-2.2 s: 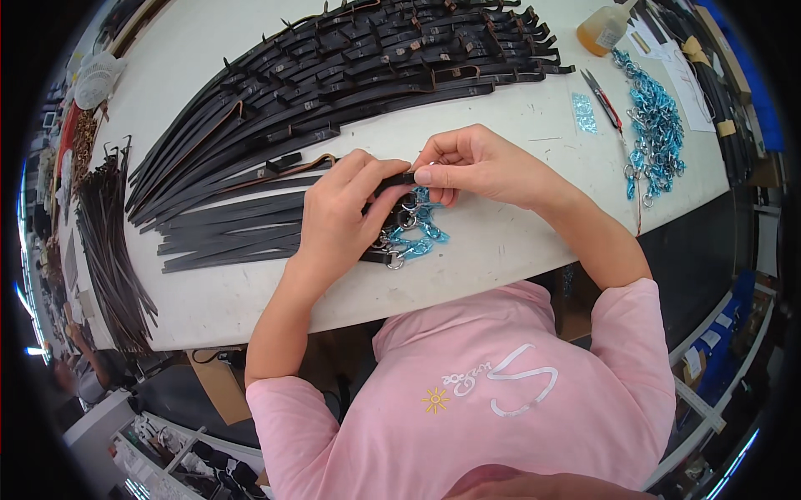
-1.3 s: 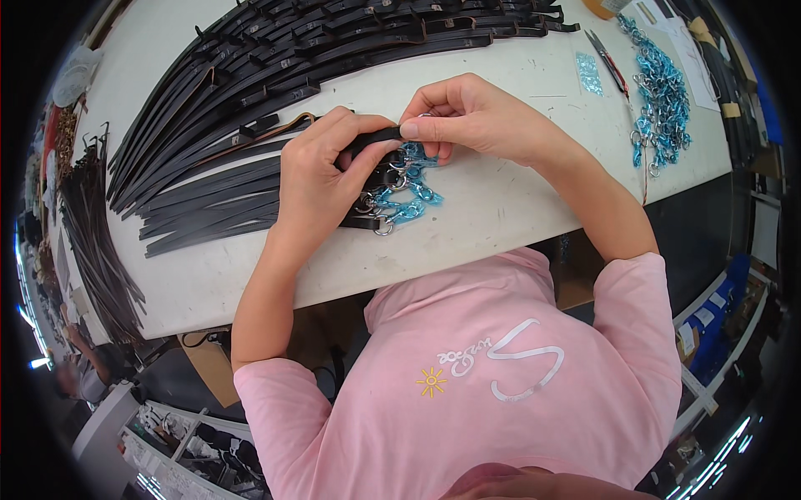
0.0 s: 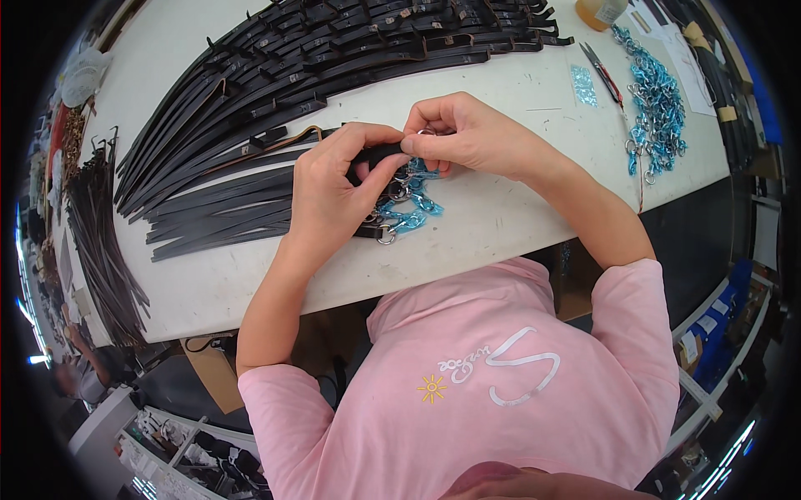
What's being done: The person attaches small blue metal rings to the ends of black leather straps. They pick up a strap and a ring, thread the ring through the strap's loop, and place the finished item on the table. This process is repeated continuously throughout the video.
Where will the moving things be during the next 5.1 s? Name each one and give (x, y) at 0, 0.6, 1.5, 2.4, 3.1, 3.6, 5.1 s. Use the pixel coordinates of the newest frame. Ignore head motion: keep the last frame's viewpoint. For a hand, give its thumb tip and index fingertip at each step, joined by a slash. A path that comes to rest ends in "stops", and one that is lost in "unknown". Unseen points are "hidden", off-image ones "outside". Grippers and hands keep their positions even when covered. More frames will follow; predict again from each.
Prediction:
black leather strap: (275, 175) (271, 173) (276, 174) (279, 172) (278, 174) (275, 175) (285, 156)
blue-wrapped metal ring clasp: (427, 135) (425, 138) (438, 138) (431, 137) (432, 135) (431, 135) (444, 120)
left hand: (399, 160)/(395, 140) (390, 159)/(388, 139) (402, 164)/(396, 145) (398, 161)/(393, 145) (395, 160)/(395, 142) (400, 156)/(397, 139) (400, 142)/(402, 122)
right hand: (401, 149)/(410, 155) (424, 144)/(404, 145) (414, 156)/(411, 154) (412, 152)/(415, 154) (418, 148)/(415, 149) (418, 144)/(417, 148) (422, 129)/(428, 134)

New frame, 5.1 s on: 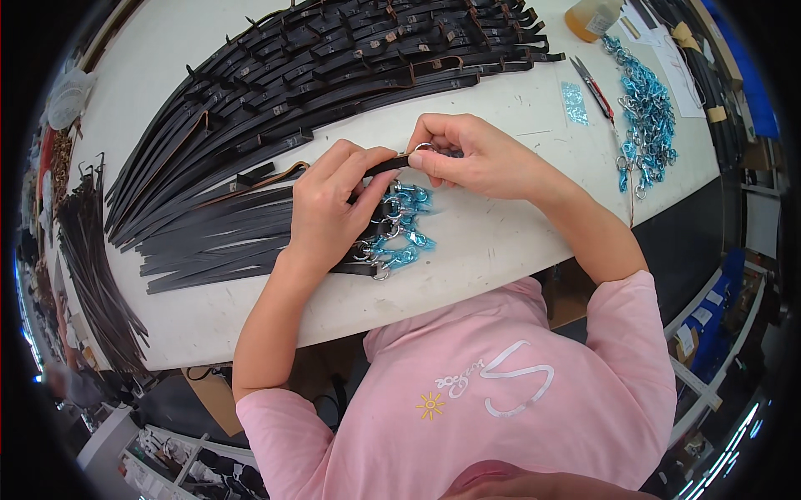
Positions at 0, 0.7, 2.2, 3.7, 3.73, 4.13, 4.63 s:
left hand: (389, 175)/(390, 154) (386, 175)/(386, 157) (389, 175)/(386, 157) (385, 161)/(398, 169) (385, 161)/(399, 170) (401, 166)/(398, 180) (398, 168)/(392, 177)

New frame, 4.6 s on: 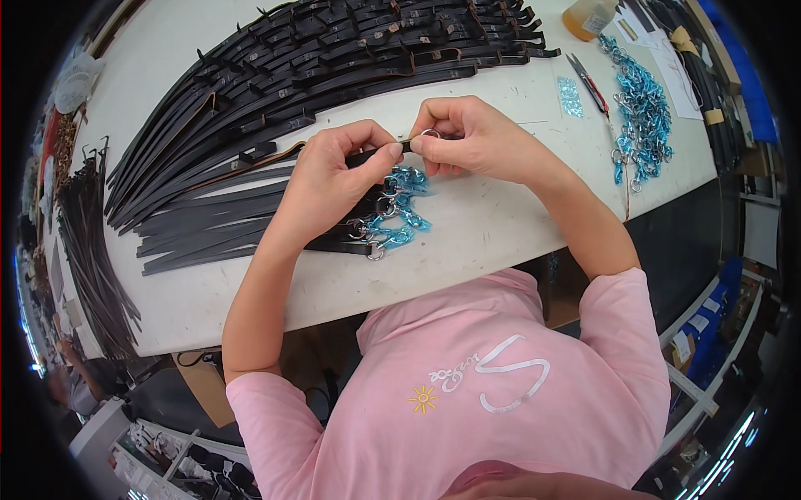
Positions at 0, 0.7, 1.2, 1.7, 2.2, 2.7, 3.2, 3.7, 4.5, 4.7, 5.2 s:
blue-wrapped metal ring clasp: (434, 135) (432, 133) (433, 133) (434, 136) (431, 139) (437, 129) (437, 129) (431, 131) (419, 149) (421, 148) (422, 134)
left hand: (396, 150)/(390, 160) (394, 149)/(382, 161) (393, 150)/(389, 159) (391, 152)/(385, 160) (397, 149)/(388, 152) (392, 154)/(384, 138) (394, 153)/(388, 136) (388, 156)/(382, 139) (383, 170)/(380, 156) (383, 168)/(380, 154) (377, 159)/(372, 144)
right hand: (413, 146)/(421, 149) (410, 144)/(416, 148) (412, 144)/(415, 149) (412, 146)/(415, 148) (410, 146)/(416, 150) (413, 140)/(418, 143) (413, 138)/(419, 143) (413, 139)/(418, 148) (397, 157)/(408, 162) (395, 154)/(407, 160) (416, 140)/(405, 143)

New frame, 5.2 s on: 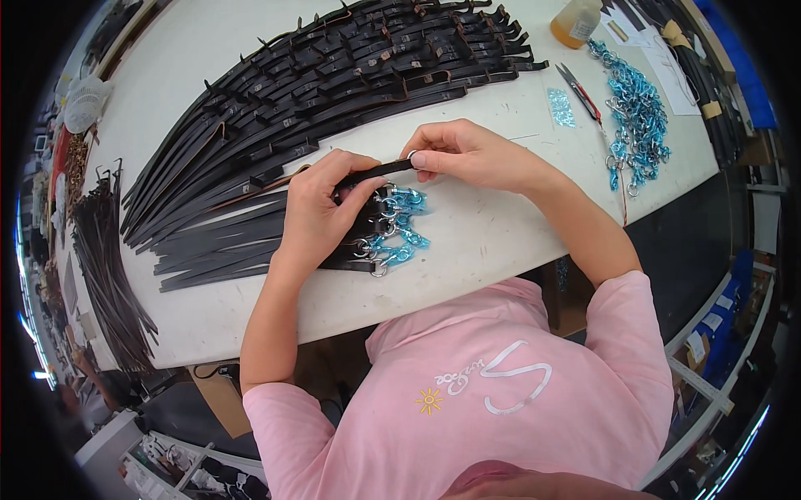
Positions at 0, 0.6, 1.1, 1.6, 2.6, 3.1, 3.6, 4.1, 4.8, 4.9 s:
black leather strap: (274, 206) (275, 203) (273, 206) (270, 217) (259, 220) stops
blue-wrapped metal ring clasp: (418, 156) (418, 158) (421, 174) (416, 184) (403, 200) stops
silver metal ring clasp: hidden hidden hidden hidden hidden hidden hidden hidden (455, 153) (431, 157)
left hand: (378, 182)/(372, 168) (382, 184)/(377, 169) (390, 193)/(381, 180) (399, 205)/(389, 190) (317, 188)/(312, 186) (348, 207)/(346, 192) (306, 183)/(310, 183) (314, 181)/(318, 180) (443, 160)/(445, 163) (423, 167)/(422, 165)
right hand: (413, 162)/(404, 165) (414, 167)/(405, 166) (403, 189)/(413, 188) (405, 193)/(419, 200) (428, 166)/(422, 164) (394, 206)/(397, 192) (610, 88)/(610, 85) (609, 107)/(608, 102) (472, 144)/(473, 134) (504, 117)/(510, 107)

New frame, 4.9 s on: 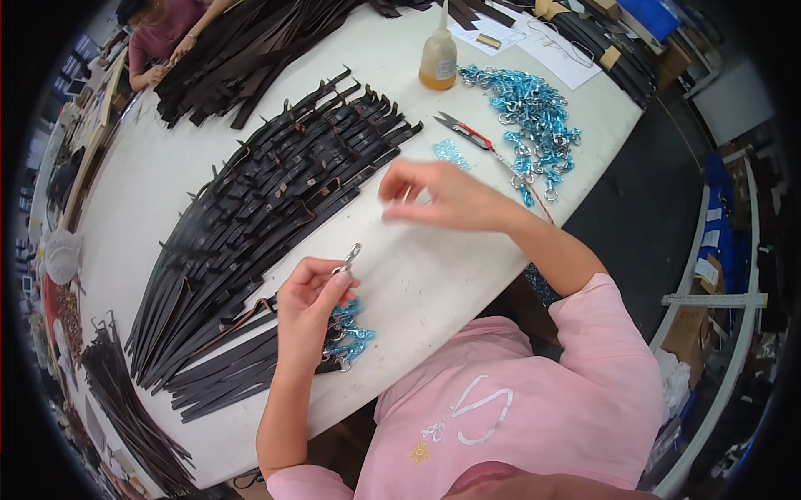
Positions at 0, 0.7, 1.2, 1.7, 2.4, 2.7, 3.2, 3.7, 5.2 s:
silver metal ring clasp: (348, 260) (315, 279) (318, 280) (329, 287) (317, 288) (315, 288) (307, 286) (306, 290) (314, 290)
small blue plastic film: (451, 154) (449, 159) (400, 173) (325, 268) (320, 282) (316, 284) (306, 282) (307, 285) (310, 287)
left hand: (343, 272)/(344, 269) (314, 295)/(310, 284) (315, 296)/(313, 285) (319, 302)/(315, 292) (314, 292)/(309, 296) (311, 294)/(303, 302) (295, 292)/(292, 296) (285, 278)/(312, 284) (309, 287)/(317, 276)
right hand: (397, 197)/(400, 184) (452, 143)/(442, 139) (398, 160)/(391, 161) (324, 267)/(315, 268) (323, 273)/(315, 275) (321, 275)/(310, 277) (317, 282)/(301, 275) (330, 281)/(321, 287) (316, 280)/(317, 269)

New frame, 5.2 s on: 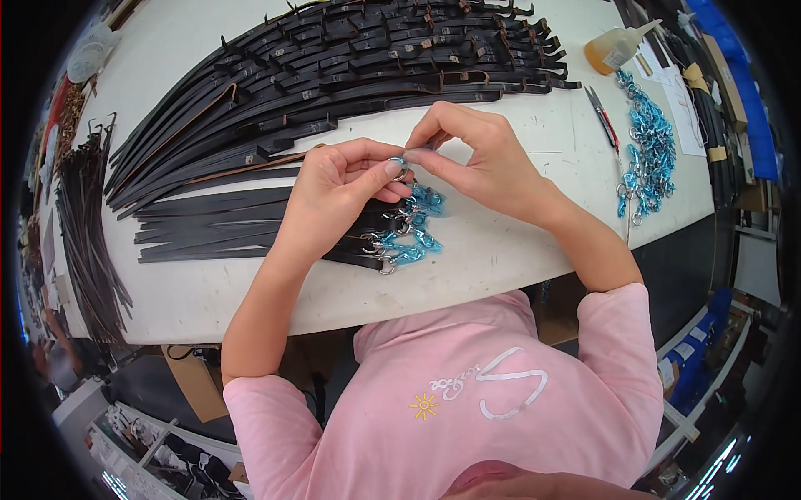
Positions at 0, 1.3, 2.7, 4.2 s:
silver metal ring clasp: (400, 167) (414, 153) (452, 119) (403, 171)
small blue plastic film: (399, 162) (421, 152) hidden (414, 174)
left hand: (397, 161)/(406, 155) (386, 165)/(387, 154) (308, 159)/(316, 147) (389, 156)/(387, 180)
right hand: (415, 158)/(422, 147) (438, 122)/(441, 123) (461, 110)/(446, 124) (412, 157)/(398, 167)

